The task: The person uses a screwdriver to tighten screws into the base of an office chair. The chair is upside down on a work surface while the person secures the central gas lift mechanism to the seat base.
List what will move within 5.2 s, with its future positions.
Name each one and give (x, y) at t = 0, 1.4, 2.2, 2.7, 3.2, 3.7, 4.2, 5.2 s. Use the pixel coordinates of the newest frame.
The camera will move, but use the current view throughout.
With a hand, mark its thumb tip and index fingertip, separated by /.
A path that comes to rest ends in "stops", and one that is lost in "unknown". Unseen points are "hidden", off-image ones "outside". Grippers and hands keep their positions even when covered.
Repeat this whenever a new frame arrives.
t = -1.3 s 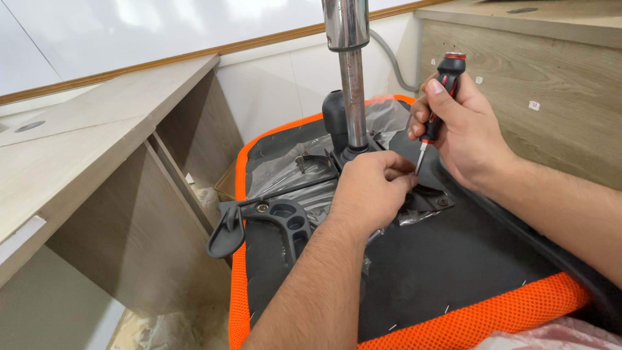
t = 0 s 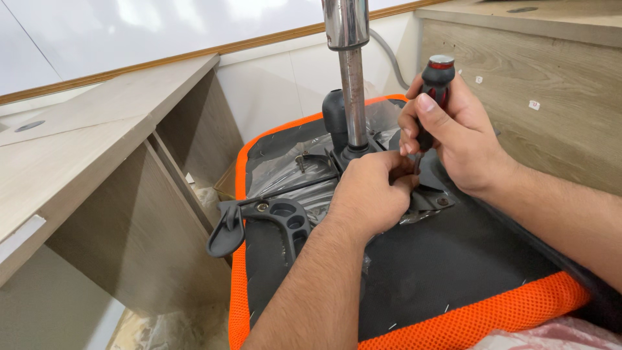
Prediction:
black and red screwdriver: (429, 117) (427, 118) (425, 117) (436, 120) (446, 128) (440, 129) (437, 129) (436, 142)
left hand: (410, 178)/(412, 169) (413, 183)/(409, 174) (405, 193)/(407, 182) (396, 187)/(402, 181) stops
right hand: (422, 99)/(414, 97) (456, 79)/(412, 102) (422, 53)/(418, 82) (443, 65)/(433, 85) (466, 73)/(455, 95) (450, 77)/(446, 95) (445, 74)/(444, 92) (444, 95)/(441, 113)

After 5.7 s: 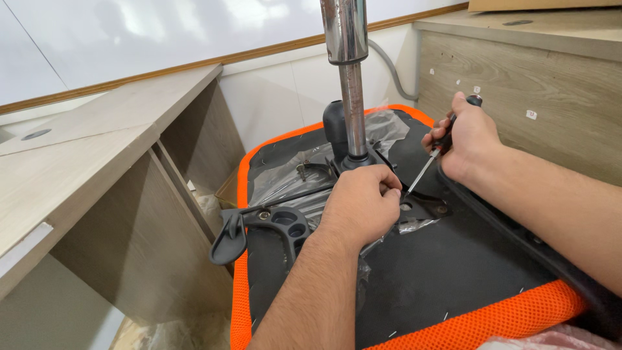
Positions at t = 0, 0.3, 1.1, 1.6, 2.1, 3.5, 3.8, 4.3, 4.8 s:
black and red screwdriver: (443, 142) (437, 145) (446, 142) (448, 136) (453, 134) (428, 145) (442, 137) (430, 144) (428, 143)
left hand: (392, 192)/(398, 190) (392, 194)/(398, 190) (395, 193)/(400, 190) (398, 208)/(402, 205) (414, 200)/(419, 189) (393, 189)/(389, 186) (395, 190)/(390, 188) (395, 195)/(391, 193) (394, 196)/(392, 195)
right hand: (462, 95)/(452, 114) (448, 99)/(443, 112) (465, 96)/(455, 117) (464, 83)/(457, 102) (471, 81)/(462, 102) (429, 105)/(430, 118) (452, 87)/(447, 105) (429, 102)/(432, 116) (431, 102)/(431, 118)

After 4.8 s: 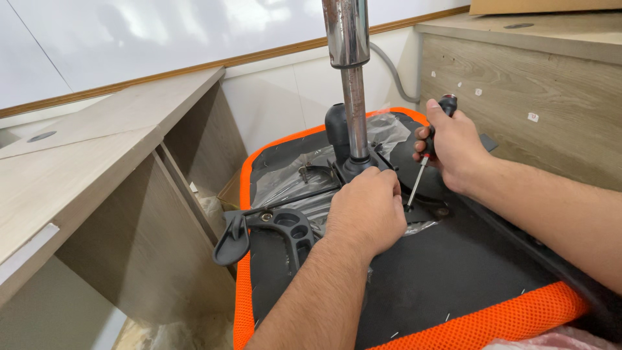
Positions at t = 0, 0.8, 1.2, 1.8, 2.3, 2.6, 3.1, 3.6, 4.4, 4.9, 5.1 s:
black and red screwdriver: (430, 146) (438, 135) (433, 135) (429, 136) (431, 135) (426, 135) (441, 141) (421, 144) (392, 138) (420, 130) (438, 135)
right hand: (433, 104)/(432, 120) (446, 86)/(436, 102) (439, 92)/(427, 106) (433, 97)/(421, 107) (435, 94)/(424, 105) (420, 102)/(419, 106) (436, 107)/(449, 122) (412, 107)/(422, 121) (367, 112)/(375, 109) (411, 100)/(413, 88) (439, 99)/(444, 97)

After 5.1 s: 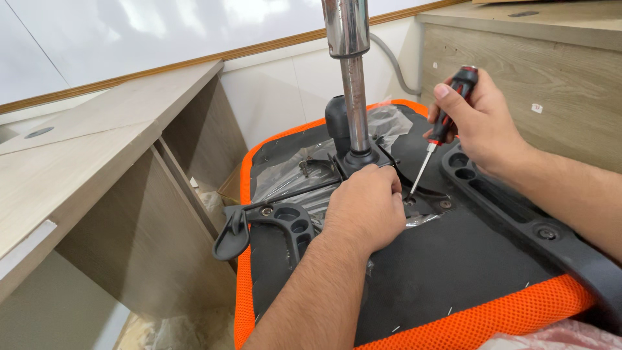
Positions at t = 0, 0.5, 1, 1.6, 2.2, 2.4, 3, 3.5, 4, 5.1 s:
black and red screwdriver: (441, 127) (423, 135) (482, 153) (502, 185) (473, 143) (475, 126) (471, 122) (478, 120) (477, 121) (460, 135)
left hand: (396, 197)/(394, 194) (398, 197)/(395, 196) (396, 195)/(396, 195) (396, 197)/(395, 197) (396, 198)/(395, 196) (397, 196)/(396, 194) (405, 201)/(405, 200) (411, 209)/(411, 199) (389, 208)/(387, 182) (389, 166)/(388, 169)
right hand: (442, 90)/(448, 89) (418, 92)/(423, 103) (494, 133)/(490, 132) (513, 195)/(508, 184) (477, 126)/(470, 127) (481, 94)/(477, 92) (486, 79)/(494, 86) (499, 80)/(501, 87) (498, 80)/(497, 88) (468, 92)/(475, 108)

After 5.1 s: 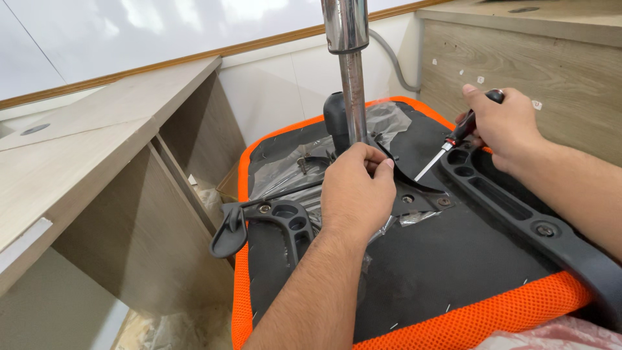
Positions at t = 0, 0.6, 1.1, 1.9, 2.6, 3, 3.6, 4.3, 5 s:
black and red screwdriver: (461, 133) (453, 126) (446, 117) (434, 135) (434, 146) (430, 151) (454, 121) (478, 114) (457, 120)
left hand: (389, 164)/(387, 167) (389, 167)/(387, 169) (389, 168)/(387, 169) (391, 171)/(387, 173) (379, 166)/(358, 146) (375, 163)/(354, 140) (391, 168)/(386, 164) (443, 192)/(448, 180) (442, 197)/(443, 186)
right hand: (469, 89)/(476, 105) (471, 93)/(479, 104) (462, 89)/(469, 93) (433, 138)/(441, 129) (429, 159)/(439, 142) (422, 156)/(435, 146) (466, 100)/(492, 87) (501, 61)/(497, 51) (437, 64)/(448, 64)

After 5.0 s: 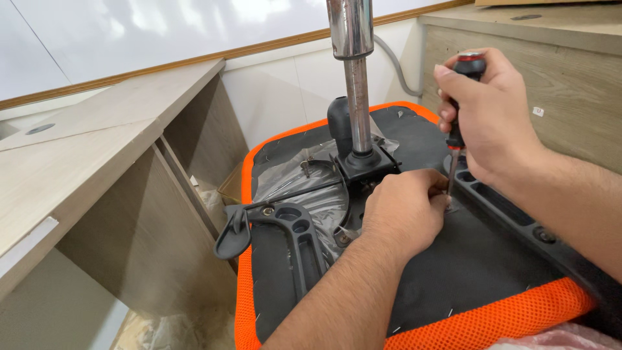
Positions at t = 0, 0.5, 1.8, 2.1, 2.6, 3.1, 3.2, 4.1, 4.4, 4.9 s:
left hand: (445, 201)/(446, 189) (454, 199)/(448, 195) (465, 187)/(448, 188) (462, 188)/(447, 188) (463, 190)/(445, 190) (465, 189)/(448, 190) (461, 187)/(449, 187) (463, 192)/(445, 190) (461, 187)/(454, 178) (458, 192)/(453, 179)
right hand: (441, 68)/(451, 68) (469, 45)/(466, 91) (493, 60)/(447, 90) (478, 81)/(457, 92) (482, 79)/(445, 99) (474, 79)/(458, 90) (482, 76)/(448, 92) (470, 85)/(458, 95) (487, 75)/(443, 99) (476, 80)/(460, 80)

